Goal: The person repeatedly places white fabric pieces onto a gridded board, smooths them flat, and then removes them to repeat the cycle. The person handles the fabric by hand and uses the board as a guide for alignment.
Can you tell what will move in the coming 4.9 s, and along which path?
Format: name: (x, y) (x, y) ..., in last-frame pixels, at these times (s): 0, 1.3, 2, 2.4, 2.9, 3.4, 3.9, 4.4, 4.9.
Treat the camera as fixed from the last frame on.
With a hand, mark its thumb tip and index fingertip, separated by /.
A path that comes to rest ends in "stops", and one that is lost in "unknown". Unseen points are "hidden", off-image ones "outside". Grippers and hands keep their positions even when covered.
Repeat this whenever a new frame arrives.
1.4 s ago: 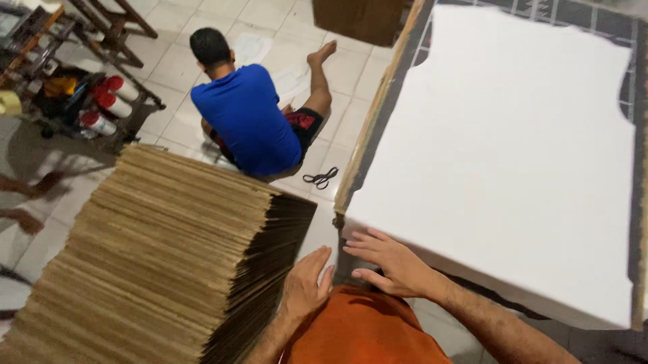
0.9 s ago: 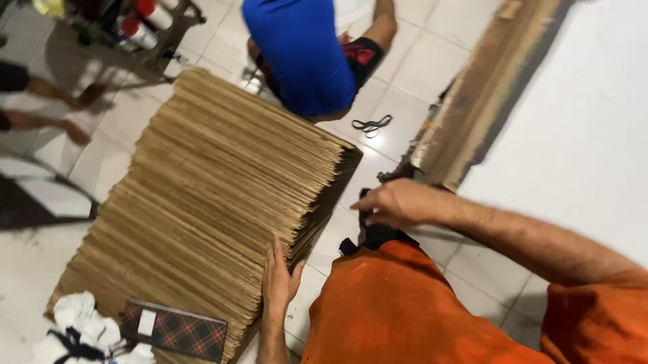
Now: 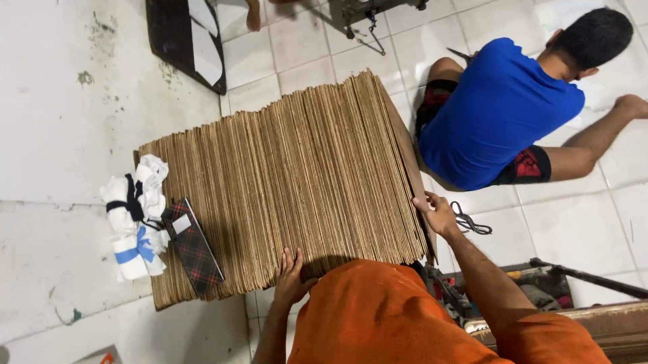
black board with white grid: (407, 162) (629, 186) outside outside outside outside outside outside outside
left hand: (319, 281)/(301, 248) (289, 242)/(317, 235) (475, 338)/(468, 320) outside/(485, 360) outside/(486, 356) outside/(479, 348) outside/(477, 344) outside outside
right hand: (415, 199)/(425, 193) outside outside outside outside outside outside outside outside

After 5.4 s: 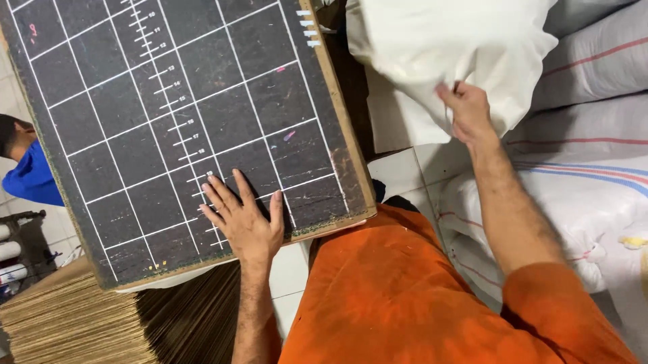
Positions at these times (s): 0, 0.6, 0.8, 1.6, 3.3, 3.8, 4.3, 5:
white fabric shirt panel: (451, 45) (447, 44) (460, 37) (507, 10) (219, 113) outside (97, 8) outside
left hand: (280, 192)/(234, 169) (281, 193)/(239, 169) (283, 191)/(244, 170) (420, 157)/(412, 155) unknown
right hand: (434, 85)/(440, 94) (401, 132)/(411, 126) (400, 137)/(406, 127) (576, 12)/(593, 6) outside unknown

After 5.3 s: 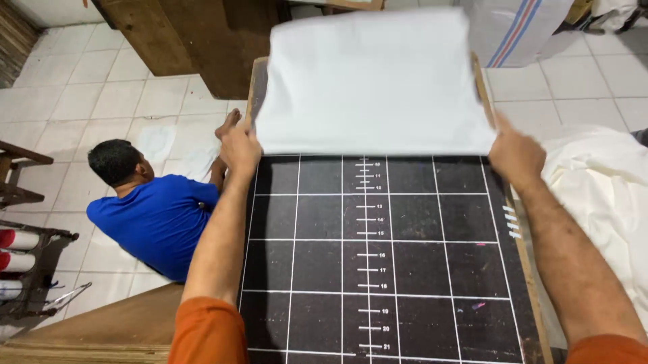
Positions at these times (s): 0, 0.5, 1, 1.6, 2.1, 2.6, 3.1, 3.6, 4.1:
white fabric shirt panel: (370, 91) (368, 162) (369, 192) (375, 211) (375, 224) (374, 237) (374, 243) (375, 242) (378, 248)
left hand: (247, 127)/(251, 120) (242, 247)/(246, 228) (237, 310)/(238, 296) (228, 339)/(232, 320) outside/(231, 343) outside outside outside outside
right hand: (500, 138)/(498, 110) (527, 270)/(503, 236) (544, 355)/(519, 307) outside/(527, 338) outside/(534, 358) outside outside outside outside

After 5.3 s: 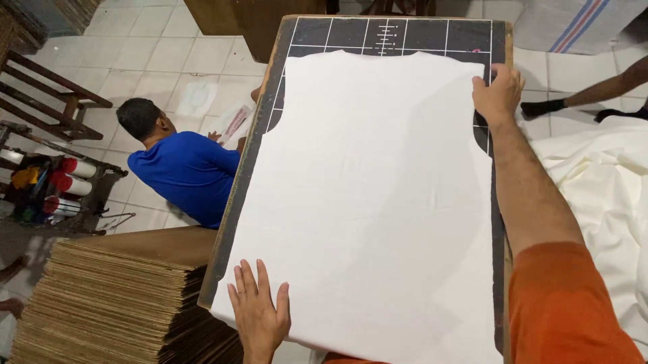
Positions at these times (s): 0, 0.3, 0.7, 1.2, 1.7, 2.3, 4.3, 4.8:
left hand: (284, 287)/(258, 261) (285, 284)/(260, 259) (285, 281)/(259, 256) (286, 281)/(260, 256) (284, 284)/(260, 258) (283, 283)/(258, 258) (282, 256)/(247, 237) (307, 267)/(276, 241)
right hand: (477, 77)/(490, 69) (475, 64)/(493, 62) (480, 60)/(488, 63) (475, 57)/(489, 49) (366, 71)/(375, 50) (433, 83)/(464, 51) (371, 223)/(367, 188) (357, 251)/(355, 205)

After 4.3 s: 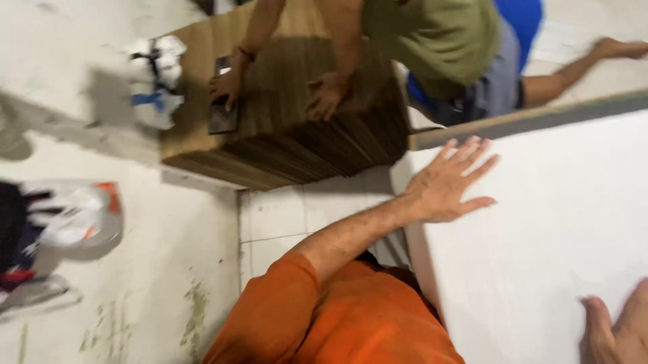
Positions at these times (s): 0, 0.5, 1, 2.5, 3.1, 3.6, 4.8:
black board with yellowish grid: hidden hidden hidden (347, 33) (376, 36) (379, 37) (392, 13)
left hand: (492, 202)/(498, 155) (500, 238)/(514, 191) (494, 234)/(505, 188) (303, 195)/(306, 180) (259, 185)/(265, 191) (275, 201)/(278, 198) (283, 88)/(301, 96)
right hand: (591, 299)/(647, 282) (549, 292)/(609, 272) (556, 294)/(607, 273) (395, 107)/(422, 85) (384, 64)/(388, 67) (390, 64)/(399, 53) (399, 120)/(403, 134)

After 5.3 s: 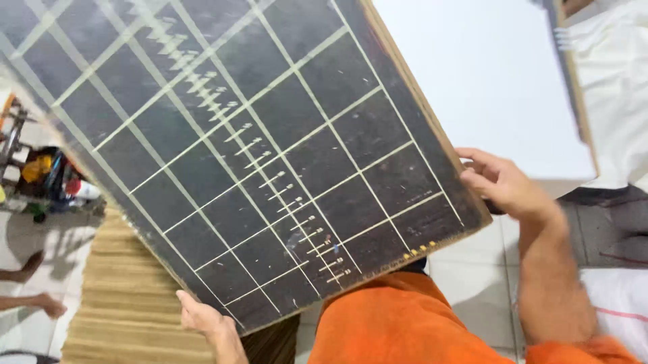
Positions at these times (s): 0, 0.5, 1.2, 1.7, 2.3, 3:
black board with yellowish grid: (233, 126) (284, 120) (277, 119) (277, 116) (291, 122) (278, 108)
left hand: (180, 291)/(194, 287) (196, 265)/(198, 263) (206, 270)/(186, 258) (208, 271)/(183, 265) (251, 250)/(228, 235) (486, 200)/(453, 165)
right hand: (461, 175)/(447, 153) (464, 155)/(461, 137) (459, 159)/(460, 135) (454, 160)/(468, 132) (449, 162)/(467, 126) (550, 120)/(535, 124)

